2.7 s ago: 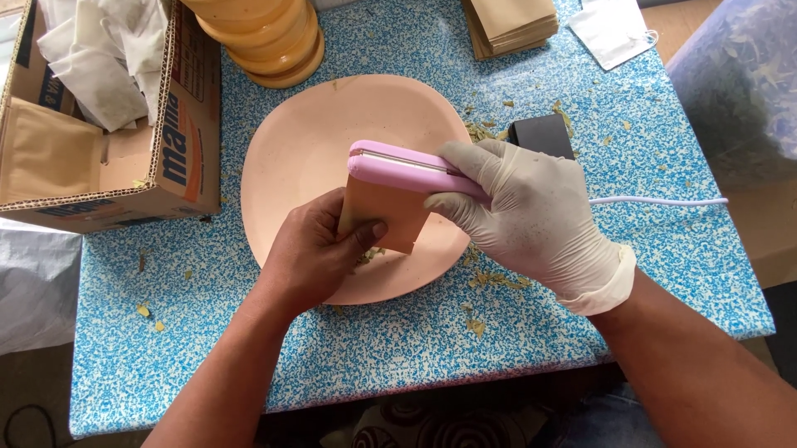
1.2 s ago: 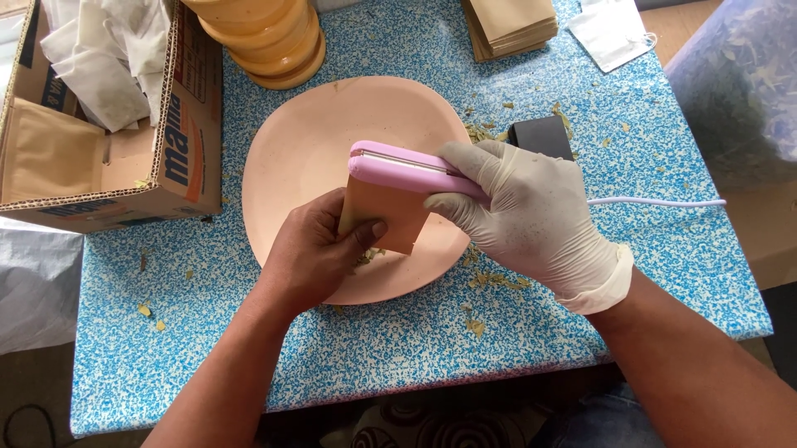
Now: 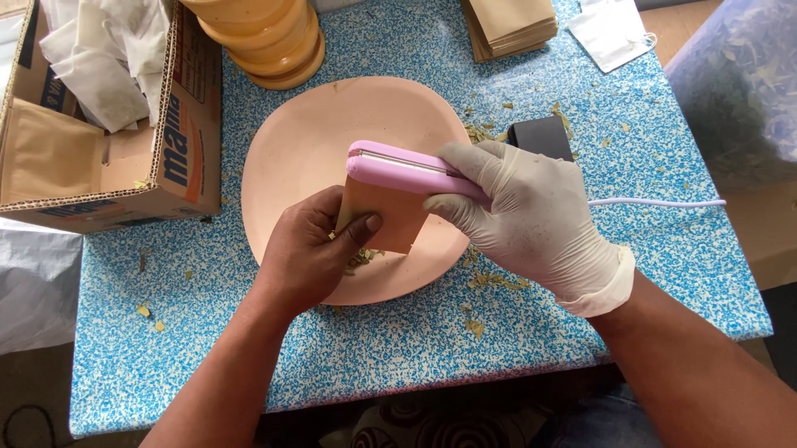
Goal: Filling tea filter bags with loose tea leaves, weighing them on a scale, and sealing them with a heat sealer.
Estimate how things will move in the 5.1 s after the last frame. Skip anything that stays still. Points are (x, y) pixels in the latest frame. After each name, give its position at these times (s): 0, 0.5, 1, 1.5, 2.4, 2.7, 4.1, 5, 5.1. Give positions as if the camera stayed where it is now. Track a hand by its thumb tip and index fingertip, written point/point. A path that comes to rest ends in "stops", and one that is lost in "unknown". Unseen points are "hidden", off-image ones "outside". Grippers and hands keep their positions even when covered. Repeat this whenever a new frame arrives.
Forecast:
pink heat sealer: (453, 179) (459, 180) (632, 82) (636, 108) (643, 121) (643, 121) (643, 121) hidden hidden
brown kraft paper pouch: (382, 209) (382, 210) (332, 166) (348, 162) (363, 172) (366, 173) (367, 217) outside outside
left hand: (376, 217)/(382, 210) (373, 214)/(375, 213) (321, 187)/(329, 150) (337, 181)/(343, 141) (355, 193)/(354, 161) (361, 195)/(355, 169) (314, 207)/(321, 155) outside outside
right hand: (427, 201)/(438, 156) (431, 208)/(438, 145) (594, 90)/(612, 65) (601, 112)/(640, 110) (535, 119)/(543, 85) (413, 206)/(403, 163) (418, 205)/(413, 169) (466, 169)/(462, 127) (471, 167)/(466, 124)

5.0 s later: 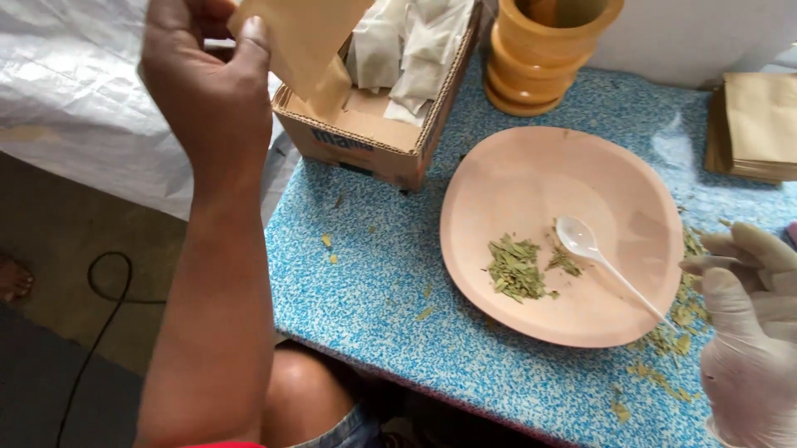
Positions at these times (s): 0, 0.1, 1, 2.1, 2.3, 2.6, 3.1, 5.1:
brown kraft paper pouch: (305, 27) (300, 38) (320, 69) (331, 79) (332, 79) (344, 89) (347, 96) (343, 84)
left hand: (253, 16)/(233, 13) (253, 34)/(247, 36) (283, 72)/(279, 76) (294, 94)/(303, 68) (308, 93)/(308, 71) (317, 86)/(353, 59) (334, 95)/(353, 75) unknown
right hand: (716, 271)/(732, 232) (718, 271)/(733, 230) (702, 271)/(720, 234) (703, 276)/(713, 237) (699, 272)/(709, 236) (697, 273)/(709, 235) (705, 269)/(721, 235) (709, 266)/(721, 233)

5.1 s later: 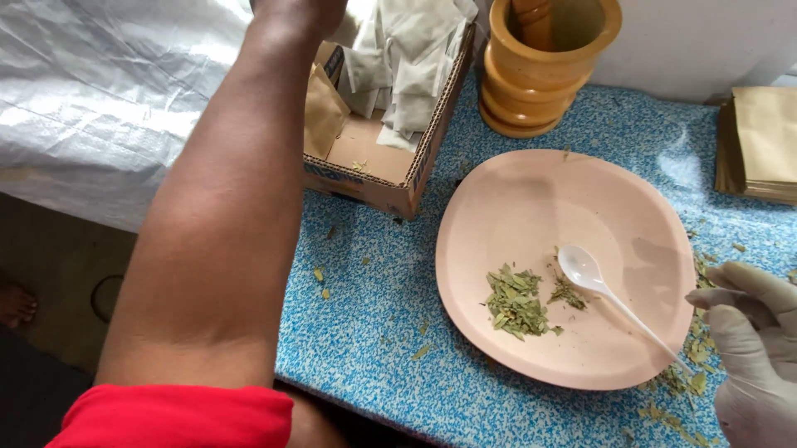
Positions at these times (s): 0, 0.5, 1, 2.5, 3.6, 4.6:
white tea filter bag: hidden hidden hidden (573, 256) (570, 265) (647, 371)
right hand: (718, 304)/(730, 268) (723, 302)/(737, 265) (715, 313)/(722, 271) outside outside (684, 388)/(677, 375)

